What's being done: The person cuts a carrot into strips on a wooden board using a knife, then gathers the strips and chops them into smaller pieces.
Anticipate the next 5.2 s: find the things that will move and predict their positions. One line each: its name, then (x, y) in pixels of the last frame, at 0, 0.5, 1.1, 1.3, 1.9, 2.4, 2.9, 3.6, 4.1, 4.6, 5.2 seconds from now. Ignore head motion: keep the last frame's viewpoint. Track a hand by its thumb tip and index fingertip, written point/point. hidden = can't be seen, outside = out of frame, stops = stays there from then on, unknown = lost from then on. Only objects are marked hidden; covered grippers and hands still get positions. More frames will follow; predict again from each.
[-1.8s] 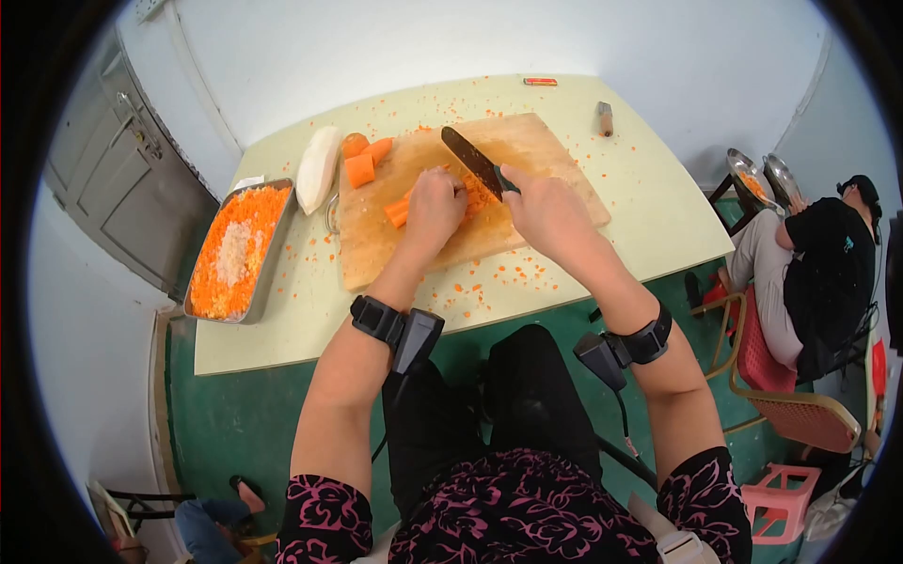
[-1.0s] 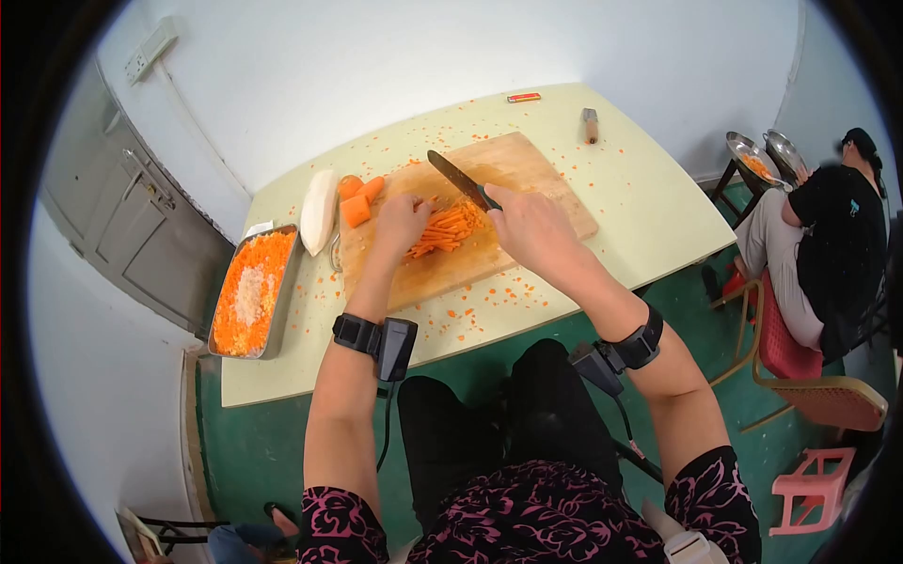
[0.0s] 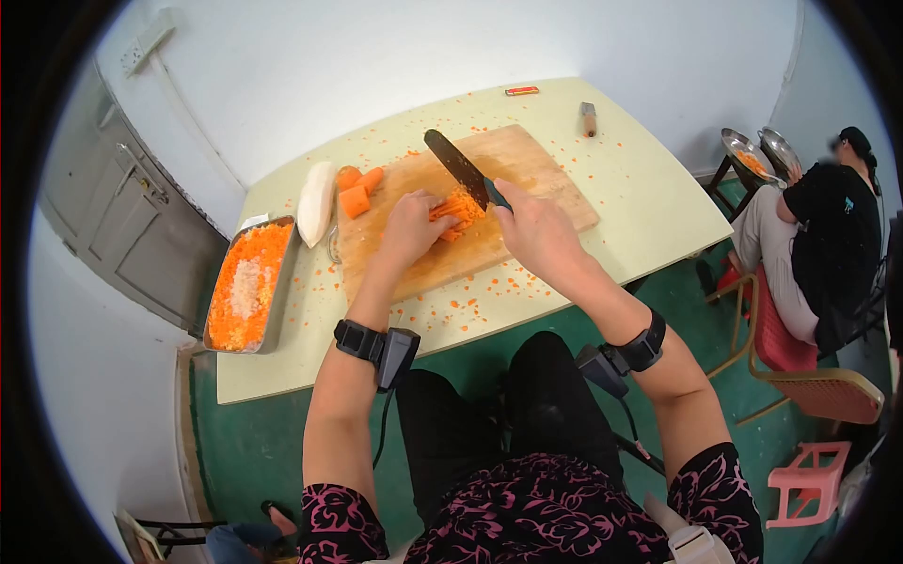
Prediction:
black kitchen knife: (467, 172) (451, 189) (451, 190) (452, 176) (454, 191) (451, 176) (454, 173) (462, 183) (466, 184) (483, 182) (482, 184)
left hand: (453, 220)/(443, 205) (447, 215)/(444, 208) (444, 215)/(444, 211) (444, 213)/(444, 210) (443, 215)/(443, 211) (444, 214)/(443, 210) (444, 214)/(444, 210) (445, 213)/(444, 208) (445, 212)/(443, 206) (420, 186)/(417, 189) (446, 208)/(441, 205)
right hand: (501, 213)/(503, 185) (483, 222)/(482, 195) (482, 224)/(481, 195) (488, 217)/(488, 189) (484, 222)/(483, 195) (483, 216)/(483, 191) (489, 213)/(488, 188) (494, 210)/(493, 186) (498, 210)/(499, 185) (521, 212)/(523, 189) (515, 217)/(516, 195)

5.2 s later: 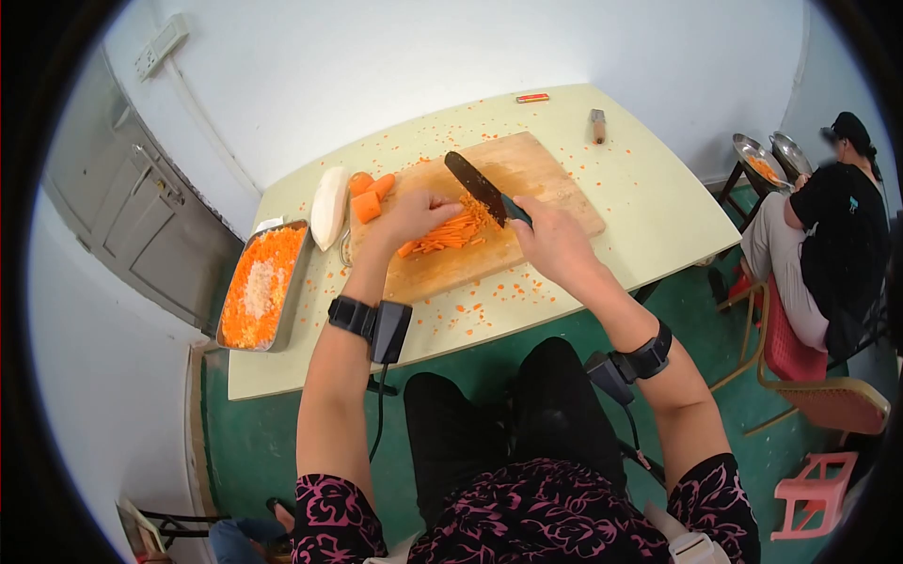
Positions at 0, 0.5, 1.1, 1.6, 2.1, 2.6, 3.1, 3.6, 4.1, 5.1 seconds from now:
black kitchen knife: (487, 192) (469, 198) (460, 193) (462, 202) (457, 204) (459, 192) (457, 187) (458, 197) (469, 184) (453, 188)
left hand: (454, 214)/(450, 211) (453, 227)/(449, 217) (452, 225)/(450, 218) (451, 221)/(449, 221) (449, 224)/(447, 224) (449, 225)/(447, 225) (451, 223)/(448, 219) (450, 222)/(449, 223) (456, 233)/(445, 219) (452, 227)/(448, 220)
right hand: (519, 224)/(520, 202) (502, 243)/(500, 208) (494, 233)/(495, 200) (498, 235)/(497, 207) (490, 239)/(488, 209) (495, 236)/(495, 209) (493, 231)/(493, 202) (494, 232)/(493, 204) (506, 221)/(508, 193) (494, 234)/(492, 206)

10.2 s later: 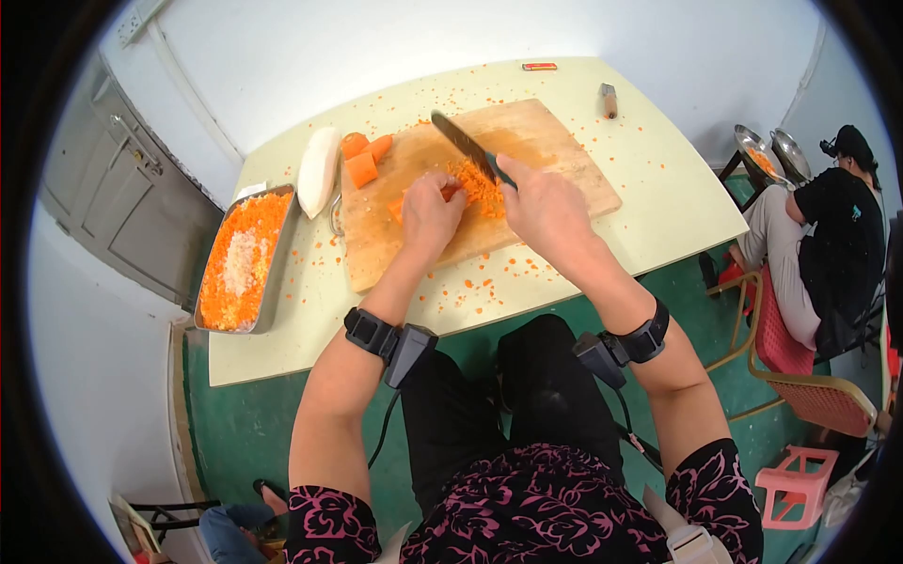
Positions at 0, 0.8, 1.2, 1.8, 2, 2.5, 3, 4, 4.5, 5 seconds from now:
black kitchen knife: (473, 149) (462, 156) (492, 147) (514, 156) (515, 153) (515, 155) (474, 164) (476, 154) (470, 163) (468, 159)
bunch of carrot strips: (430, 202) (430, 201) (432, 199) (452, 197) (456, 194) (442, 195) (442, 197) (437, 204) stops
left hand: (458, 191)/(452, 183) (457, 191)/(453, 187) (463, 191)/(456, 185) (472, 207)/(464, 174) (468, 208)/(455, 170) (459, 202)/(448, 173) stops
right hand: (511, 191)/(507, 165) (503, 200)/(502, 173) (531, 184)/(532, 158) (549, 183)/(545, 167) (549, 185)/(545, 167) (549, 201)/(540, 178) (521, 224)/(519, 186) (518, 210)/(516, 172) (514, 210)/(511, 175) (510, 215)/(506, 181)

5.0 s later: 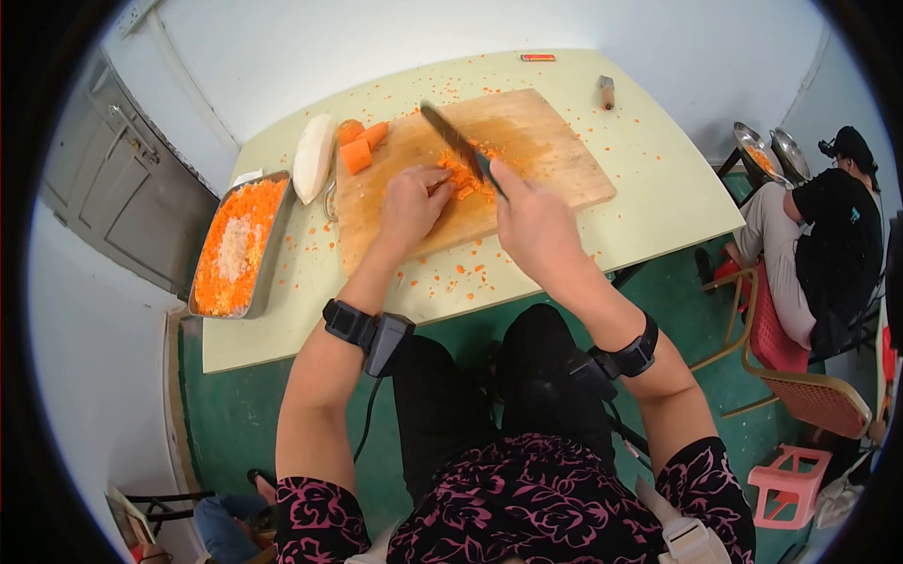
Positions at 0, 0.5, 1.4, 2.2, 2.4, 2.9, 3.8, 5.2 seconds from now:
black kitchen knife: (461, 145) (464, 133) (458, 135) (455, 142) (455, 149) (462, 147) (470, 142) (476, 133)
right hand: (503, 201)/(499, 167) (504, 194)/(502, 157) (502, 201)/(499, 169) (501, 198)/(497, 159) (499, 200)/(497, 163) (504, 198)/(501, 162) (515, 186)/(509, 154) (519, 173)/(511, 143)

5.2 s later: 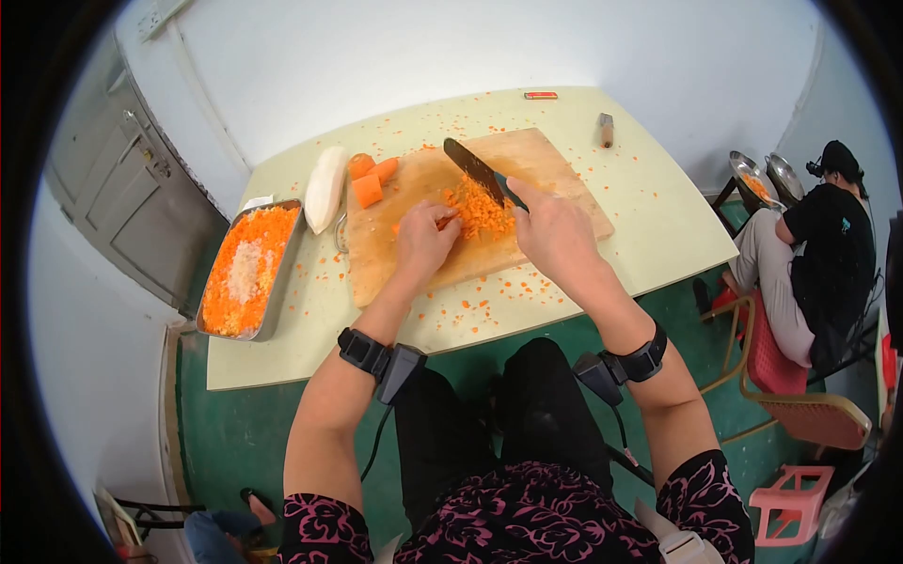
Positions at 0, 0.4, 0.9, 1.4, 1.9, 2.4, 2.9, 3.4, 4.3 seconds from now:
black kitchen knife: (484, 175) (484, 173) (483, 175) (489, 172) (498, 167) (502, 168) (482, 170) (465, 179) (466, 189)
right hand: (523, 214)/(516, 185) (525, 213)/(520, 183) (521, 214)/(518, 185) (527, 212)/(525, 182) (534, 205)/(533, 176) (535, 204)/(536, 178) (520, 218)/(519, 189) (505, 229)/(503, 196) (506, 243)/(504, 206)

